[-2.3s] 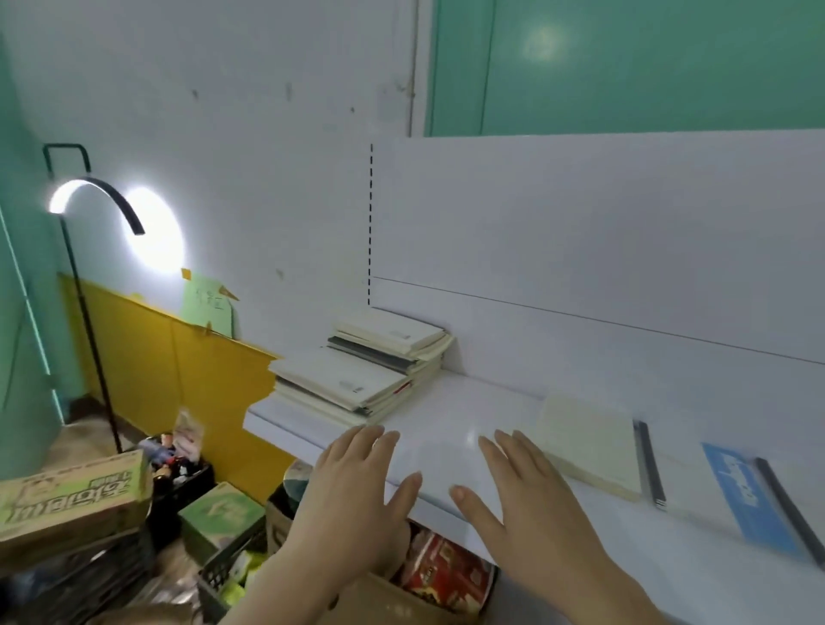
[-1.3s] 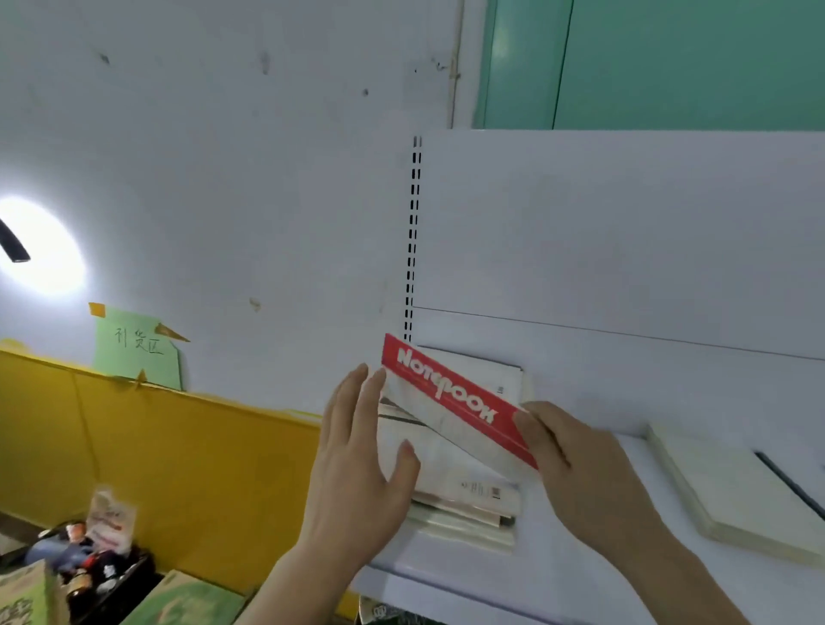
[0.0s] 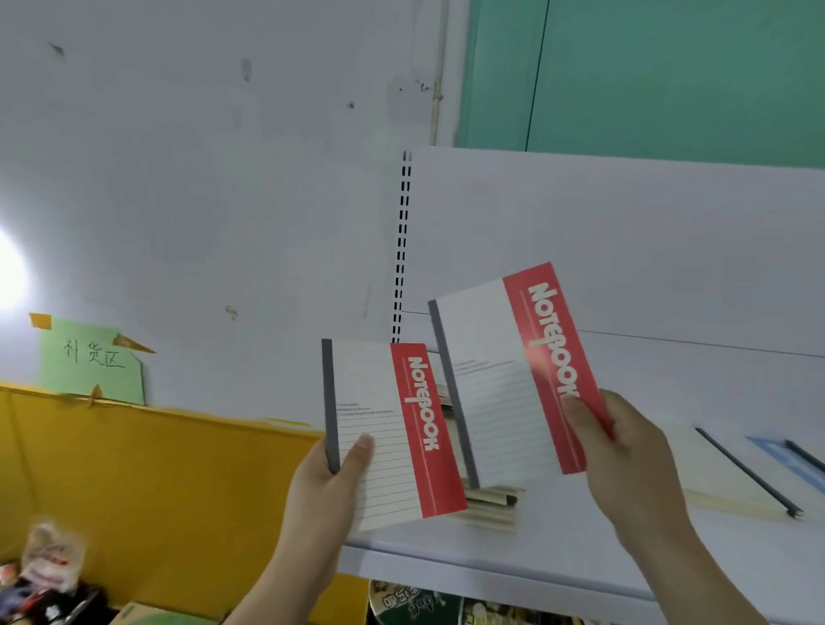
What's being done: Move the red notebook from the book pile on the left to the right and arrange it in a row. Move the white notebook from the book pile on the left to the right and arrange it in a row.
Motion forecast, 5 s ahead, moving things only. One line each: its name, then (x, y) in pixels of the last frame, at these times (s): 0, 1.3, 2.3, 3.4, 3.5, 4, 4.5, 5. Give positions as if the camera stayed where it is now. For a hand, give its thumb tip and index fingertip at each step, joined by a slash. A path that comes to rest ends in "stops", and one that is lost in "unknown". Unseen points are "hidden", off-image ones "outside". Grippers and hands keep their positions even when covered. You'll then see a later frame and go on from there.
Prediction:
red and white notebook: (391, 432) outside hidden hidden hidden hidden hidden hidden
red and white notebook: (516, 374) outside outside outside outside stops
left hand: (369, 430)/(373, 431) outside outside outside outside outside/(754, 505) (562, 543)/(512, 502) (465, 472)/(417, 455)
right hand: (569, 393)/(557, 403) outside outside outside outside outside (631, 553)/(591, 471) (476, 482)/(492, 482)

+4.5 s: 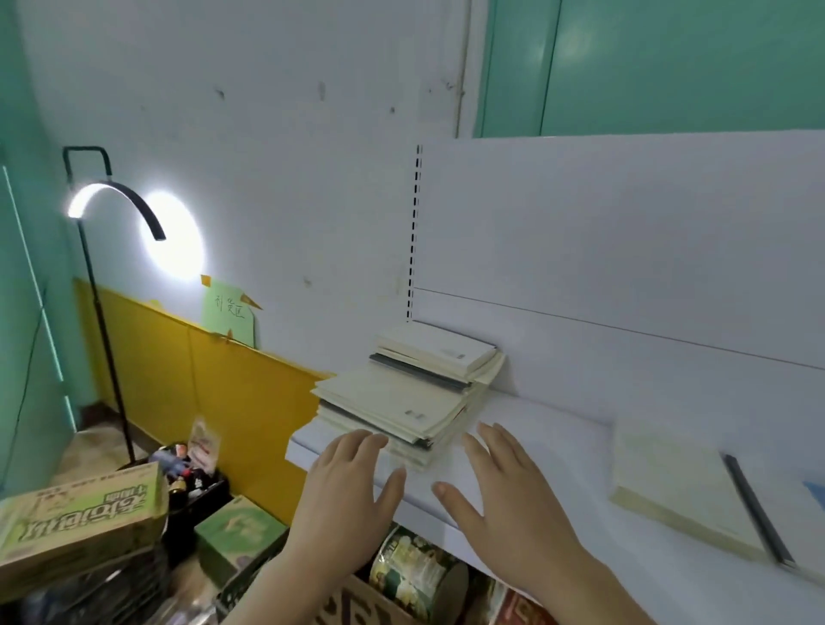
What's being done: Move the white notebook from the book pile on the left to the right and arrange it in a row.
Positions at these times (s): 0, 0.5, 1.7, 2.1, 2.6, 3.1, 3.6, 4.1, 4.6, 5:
cream white patterned notebook: (388, 397) (388, 396) (378, 333) (362, 337) (389, 352) (440, 381) hidden hidden hidden hidden
cream white patterned notebook: hidden hidden (380, 400) (376, 402) (443, 324) (464, 398) (549, 433) (555, 434) (548, 434) (547, 430)
left hand: (403, 461)/(389, 427) (370, 402)/(362, 392) (328, 333)/(327, 320) (308, 333)/(309, 321) (343, 345)/(345, 335) (430, 390)/(429, 383) (506, 422)/(511, 423) (520, 424)/(509, 430) (536, 437)/(512, 417) (533, 457)/(515, 423)
right hand: (441, 476)/(463, 420) (383, 415)/(405, 423) (397, 384)/(408, 364) (399, 402)/(411, 418) (484, 344)/(471, 337) (520, 424)/(496, 425) (592, 451)/(586, 448) (575, 442)/(589, 432) (563, 441)/(580, 433) (557, 461)/(570, 454)

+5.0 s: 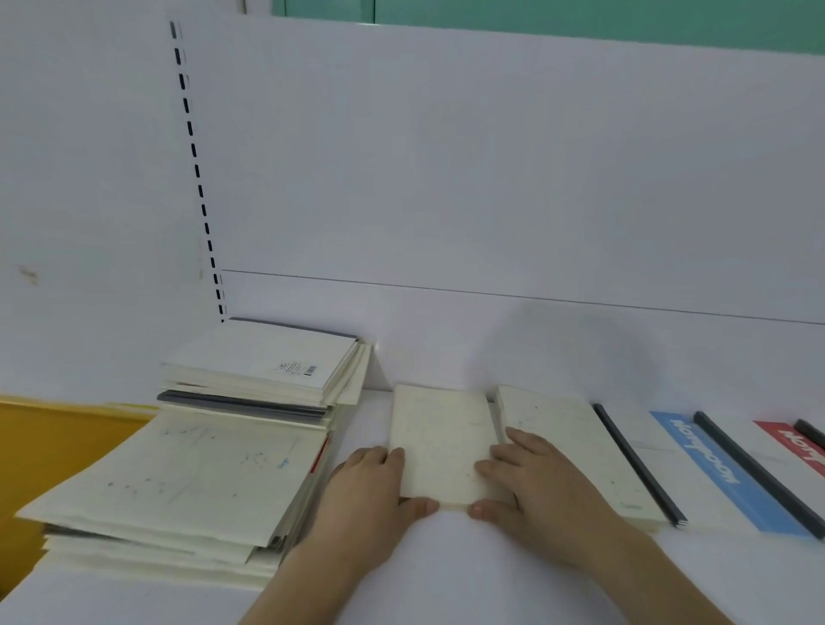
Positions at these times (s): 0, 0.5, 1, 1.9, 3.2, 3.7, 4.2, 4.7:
cream white patterned notebook: (193, 475) (193, 475) (193, 475) (191, 411) (115, 416) (216, 411) hidden hidden
cream white patterned notebook: hidden hidden hidden outside (67, 440) (241, 470) (438, 462) (454, 444)
left hand: (434, 488)/(402, 441) (423, 484)/(394, 434) (305, 477)/(298, 472) (16, 502)/(144, 451) (20, 476)/(26, 415) (179, 486)/(163, 416) (388, 453)/(367, 392) (414, 435)/(402, 431)
right hand: (472, 503)/(472, 464) (469, 494)/(467, 460) (324, 497)/(340, 446) (108, 557)/(141, 540) (4, 585)/(73, 523) (313, 543)/(355, 457) (497, 514)/(505, 451) (495, 457)/(495, 433)

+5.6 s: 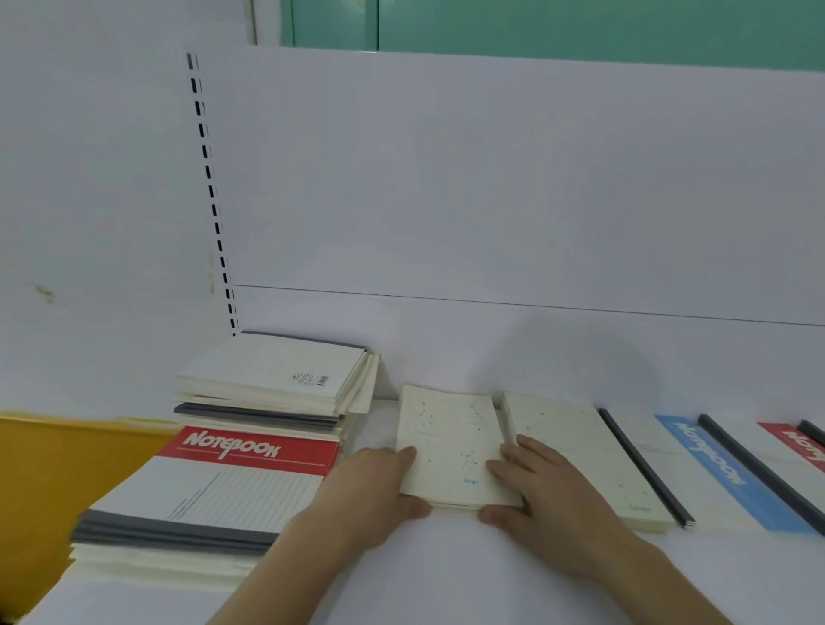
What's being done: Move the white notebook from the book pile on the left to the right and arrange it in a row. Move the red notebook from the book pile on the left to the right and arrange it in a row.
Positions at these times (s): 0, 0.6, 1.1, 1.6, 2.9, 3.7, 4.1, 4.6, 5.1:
red and white notebook: (219, 483) (219, 483) (248, 475) (253, 412) (191, 464) hidden hidden hidden hidden
red and white notebook: hidden hidden hidden (75, 543) (92, 438) (347, 600) outside outside outside
left hand: (427, 496)/(409, 452) (420, 484)/(410, 432) (207, 517)/(205, 525) (64, 534)/(99, 443) (24, 515)/(42, 483) (286, 539)/(314, 487) outside/(695, 568) outside outside
right hand: (488, 509)/(484, 451) (454, 481)/(459, 447) (233, 555)/(265, 481) (187, 533)/(212, 547) (129, 558)/(160, 485) outside/(471, 572) outside outside outside

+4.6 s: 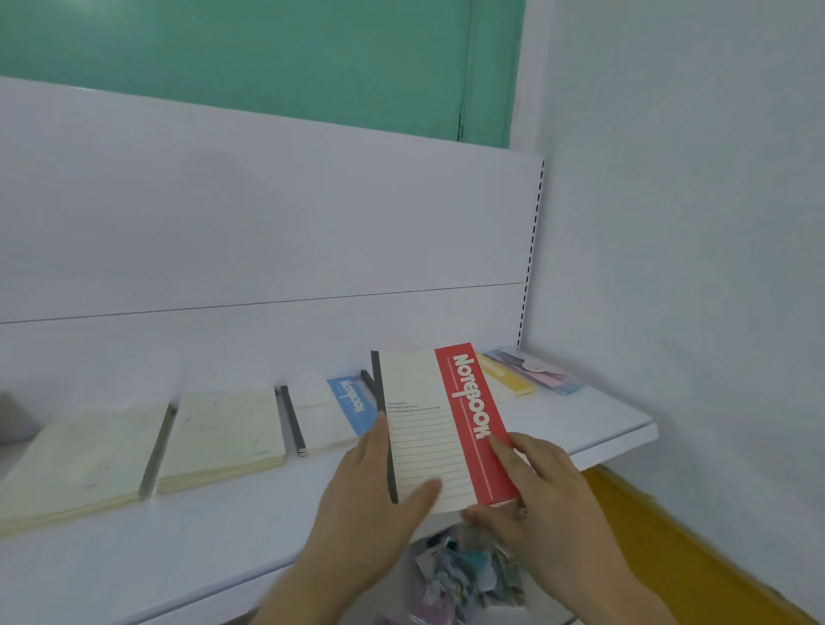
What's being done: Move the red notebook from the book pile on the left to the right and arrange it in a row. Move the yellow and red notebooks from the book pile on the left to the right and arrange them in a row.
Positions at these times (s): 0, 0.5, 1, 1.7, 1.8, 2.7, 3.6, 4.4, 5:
red and white notebook: (442, 428) (431, 384) (418, 392) (417, 390) (419, 389) (410, 389) stops
left hand: (445, 474)/(411, 404) (429, 419)/(408, 388) (422, 416)/(396, 406) (415, 417)/(389, 389) (423, 412)/(391, 380) outside outside outside outside
right hand: (461, 501)/(492, 417) (449, 410)/(458, 366) (447, 412)/(450, 405) (448, 403)/(438, 383) (450, 400)/(438, 377) (87, 590)/(113, 489) outside outside outside

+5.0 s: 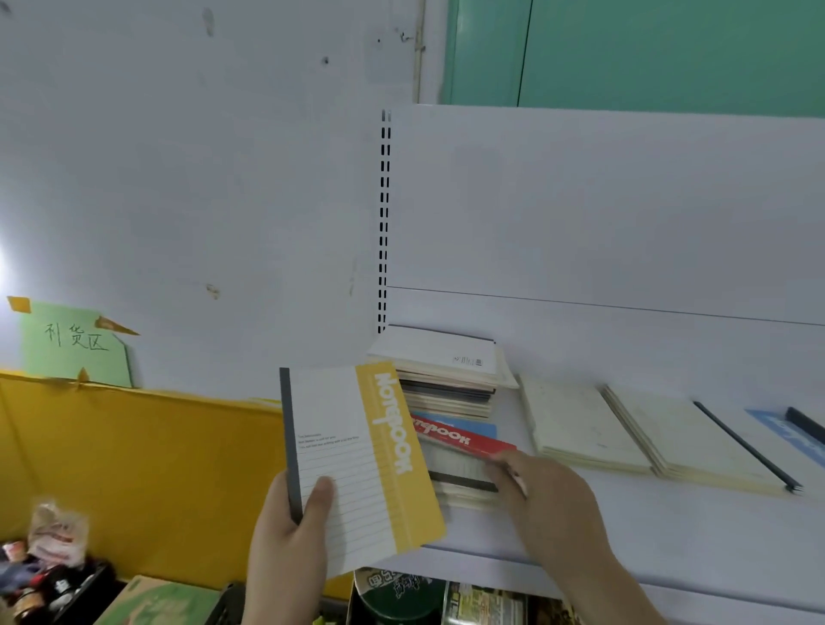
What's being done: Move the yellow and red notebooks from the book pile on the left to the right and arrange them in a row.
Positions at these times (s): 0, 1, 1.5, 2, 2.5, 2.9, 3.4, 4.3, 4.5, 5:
yellow and white notebook: (361, 464) (300, 447) (310, 443) (432, 442) (569, 450) (592, 442) (636, 440) outside outside outside
red and white notebook: (458, 451) (428, 397) (433, 443) (352, 435) (425, 440) (443, 455) (470, 442) outside outside outside
blue and white notebook: (464, 427) (427, 412) hidden hidden hidden (382, 439) (382, 439) hidden hidden hidden
left hand: (327, 467)/(329, 461) (275, 463)/(272, 457) (287, 459)/(282, 448) (400, 445)/(402, 439) (487, 491)/(450, 464) (466, 457)/(419, 488) (453, 453)/(464, 462) outside outside outside
right hand: (488, 462)/(488, 467) (485, 428)/(487, 421) (476, 446)/(472, 442) (507, 461)/(492, 461) (626, 483)/(612, 480) (634, 467)/(623, 472) (673, 469)/(660, 471) outside outside outside

